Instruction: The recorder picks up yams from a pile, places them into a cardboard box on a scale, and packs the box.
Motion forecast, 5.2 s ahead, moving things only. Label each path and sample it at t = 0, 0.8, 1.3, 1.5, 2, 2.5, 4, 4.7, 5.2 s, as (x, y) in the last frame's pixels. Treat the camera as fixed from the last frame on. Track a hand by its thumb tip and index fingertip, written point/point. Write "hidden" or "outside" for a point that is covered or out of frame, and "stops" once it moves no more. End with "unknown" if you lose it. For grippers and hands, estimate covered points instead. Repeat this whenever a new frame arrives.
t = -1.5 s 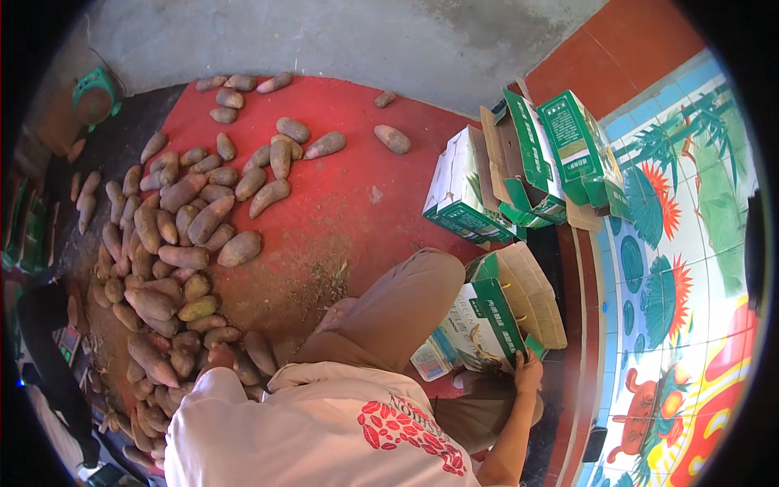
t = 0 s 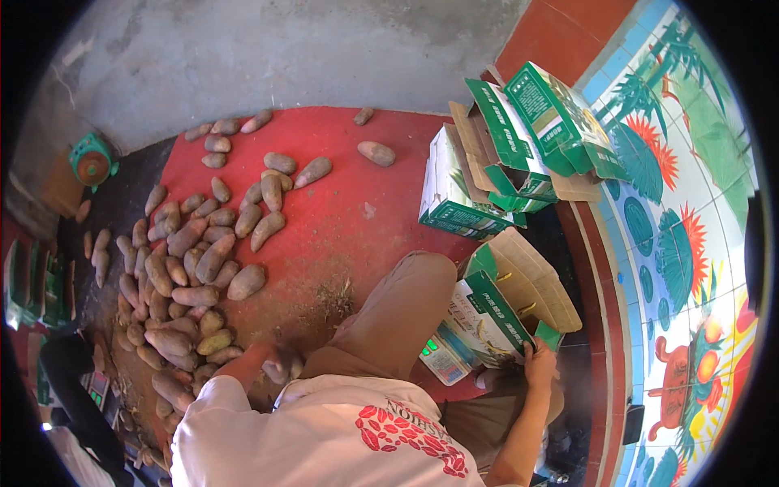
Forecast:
plump brown yam: (276, 369) (368, 221) (518, 271) (514, 293) hidden hidden hidden hidden hidden
long tapered brown yam: hidden hidden hidden hidden hidden hidden hidden (331, 233) (458, 231)
left hand: (285, 367)/(279, 346) (370, 239)/(348, 206) (511, 286)/(515, 242) (513, 305)/(524, 274) (413, 248)/(417, 228) (287, 358)/(293, 345) (299, 360)/(297, 350) (323, 242)/(310, 229) (447, 234)/(437, 214)
right hand: (530, 345)/(532, 341) (521, 348)/(523, 344) (519, 347)/(521, 346) (519, 346)/(521, 345) (519, 347)/(520, 345) (522, 348)/(524, 344) (524, 352)/(528, 342) (539, 483)/(563, 454) (562, 486)/outside

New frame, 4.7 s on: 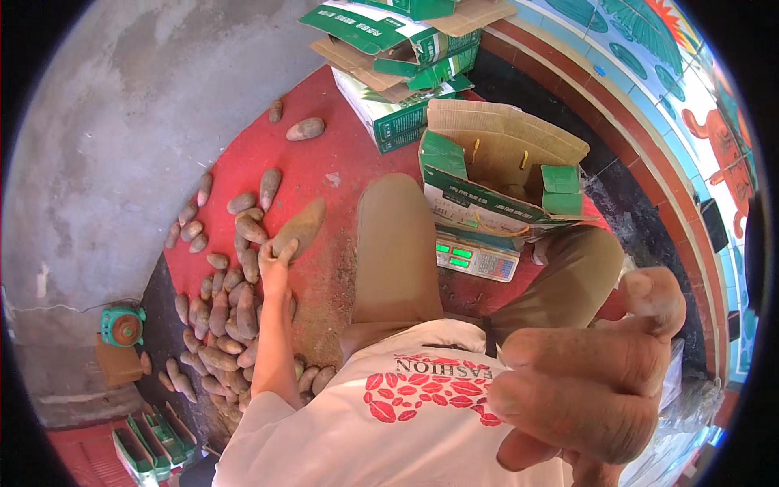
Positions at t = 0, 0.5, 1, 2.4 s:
long tapered brown yam: (298, 230) (372, 150) (467, 141) hidden
left hand: (295, 242)/(282, 239) (357, 163)/(345, 151) (459, 155)/(440, 123) (333, 329)/(326, 324)

